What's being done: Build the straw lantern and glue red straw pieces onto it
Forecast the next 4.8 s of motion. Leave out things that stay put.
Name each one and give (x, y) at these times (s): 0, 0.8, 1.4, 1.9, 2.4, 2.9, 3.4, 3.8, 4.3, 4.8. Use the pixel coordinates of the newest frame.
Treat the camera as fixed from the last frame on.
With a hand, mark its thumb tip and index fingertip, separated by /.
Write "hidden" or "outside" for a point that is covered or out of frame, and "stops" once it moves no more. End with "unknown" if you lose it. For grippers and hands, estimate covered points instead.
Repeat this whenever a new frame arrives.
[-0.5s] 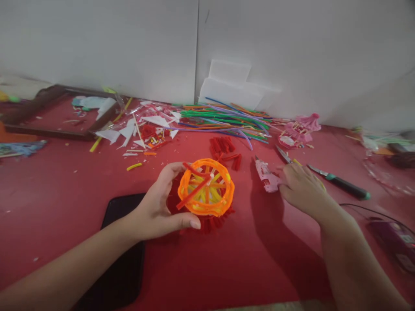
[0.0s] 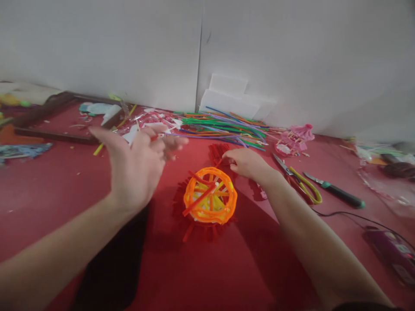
short red straw piece: (228, 159) (221, 134) (235, 133) (221, 133) (242, 140) (252, 148) (231, 144) (222, 136) (226, 139) (243, 170)
left hand: (87, 90)/(165, 125) (215, 136)/(214, 136) (220, 141)/(217, 145) (211, 129)/(208, 135) (219, 142)/(214, 144) (232, 132)/(230, 122) (222, 135)/(200, 121) (216, 123)/(213, 108) (226, 122)/(221, 122) (234, 145)/(232, 146)
right hand: (235, 162)/(223, 161) (222, 137)/(220, 138) (218, 140)/(220, 137) (227, 139)/(231, 140) (223, 146)/(224, 142) (232, 142)/(234, 142) (226, 153)/(229, 162) (235, 154)/(221, 151) (238, 146)/(233, 145) (258, 184)/(245, 193)

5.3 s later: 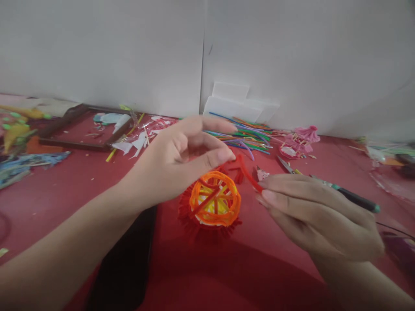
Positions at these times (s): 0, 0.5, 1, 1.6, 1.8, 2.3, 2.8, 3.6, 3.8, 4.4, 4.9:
short red straw piece: (250, 176) (231, 208) (229, 204) (229, 204) (229, 204) (228, 204) (223, 193) stops
left hand: (232, 149)/(235, 142) (208, 183)/(224, 181) (204, 191)/(218, 184) (211, 193)/(218, 187) (209, 191)/(218, 188) (212, 189)/(219, 187) (211, 186)/(218, 188) (216, 193)/(223, 193) (216, 193)/(222, 193) (216, 191)/(220, 195) (217, 191)/(219, 195)
right hand: (267, 200)/(258, 205) (252, 227)/(244, 231) (242, 220)/(241, 227) (240, 218)/(237, 226) (240, 219)/(237, 226) (247, 232)/(241, 222) (229, 194)/(229, 194) (230, 199)/(226, 200) (229, 198)/(227, 199) stops

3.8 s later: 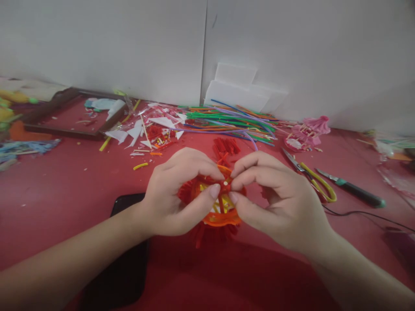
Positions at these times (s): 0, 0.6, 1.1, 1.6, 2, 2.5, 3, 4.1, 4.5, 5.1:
short red straw piece: (227, 191) (226, 190) (226, 190) (226, 190) (235, 205) (236, 204) stops
left hand: (220, 187)/(227, 188) (220, 185)/(225, 190) (220, 186)/(224, 190) (221, 193)/(227, 186) (218, 238)/(224, 167) (213, 245)/(217, 159) (213, 243)/(217, 166) (208, 248)/(217, 166) (207, 249)/(217, 165) (212, 243)/(219, 164)
right hand: (233, 192)/(231, 194) (232, 192)/(231, 197) (230, 192)/(230, 196) (231, 192)/(231, 196) (244, 186)/(236, 177) (252, 216)/(244, 206) (248, 219)/(245, 220) (252, 211)/(249, 225) (251, 212)/(249, 227) (235, 189)/(234, 189)

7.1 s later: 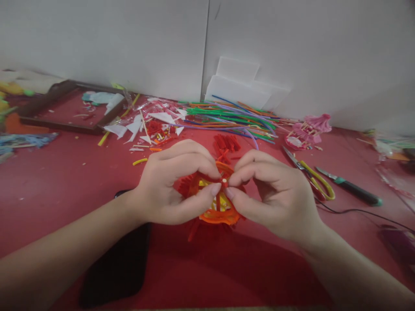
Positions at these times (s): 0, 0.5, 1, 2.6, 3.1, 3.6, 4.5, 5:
orange and yellow straw lantern: (217, 196) (217, 196) (215, 190) (217, 181) (219, 183) stops
pink hot glue gun: (275, 186) (275, 186) (275, 186) hidden (290, 211) (290, 216) (307, 223) (310, 222)
short red straw piece: (227, 188) (227, 188) (230, 201) (232, 161) stops
left hand: (222, 191)/(224, 188) (223, 200)/(227, 187) (193, 228)/(205, 157) (195, 207)/(208, 145) (192, 206)/(206, 152) (192, 207)/(203, 159) (189, 211)/(186, 165) (190, 209)/(186, 162)
right hand: (229, 189)/(230, 194) (229, 188)/(232, 192) (244, 190)/(237, 190) unknown

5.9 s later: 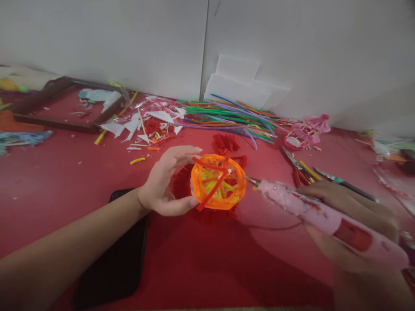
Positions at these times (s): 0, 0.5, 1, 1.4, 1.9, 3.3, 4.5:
orange and yellow straw lantern: (218, 183) (220, 192) (217, 197) stops
pink hot glue gun: (318, 214) (275, 178) stops
short red straw piece: hidden (239, 158) (241, 155) (250, 106) (229, 104) hidden hidden
left hand: (190, 211)/(181, 165) (191, 217)/(190, 164) (148, 184)/(180, 139) (209, 97)/(210, 91) (226, 116)/(223, 125) (233, 128)/(220, 138) (224, 125)/(218, 136)
right hand: (304, 211)/(298, 203) (291, 187)/(281, 179) (244, 156)/(239, 157) (248, 122)/(245, 121) (232, 126)/(230, 120) (248, 154)/(236, 157) (240, 175)/(241, 139)

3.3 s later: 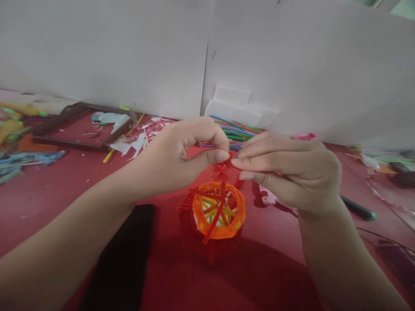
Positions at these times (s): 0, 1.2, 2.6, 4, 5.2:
short red straw piece: (232, 158) (245, 172) (246, 219) (229, 207) (227, 204)
left hand: (230, 153)/(220, 161) (223, 152)/(218, 160) (218, 182)/(219, 181) (216, 192)/(224, 194) (220, 198)/(225, 198)
right hand: (243, 175)/(233, 179) (237, 193)/(235, 167) (242, 204)/(241, 209) (233, 204)/(232, 207) (230, 203)/(228, 206)

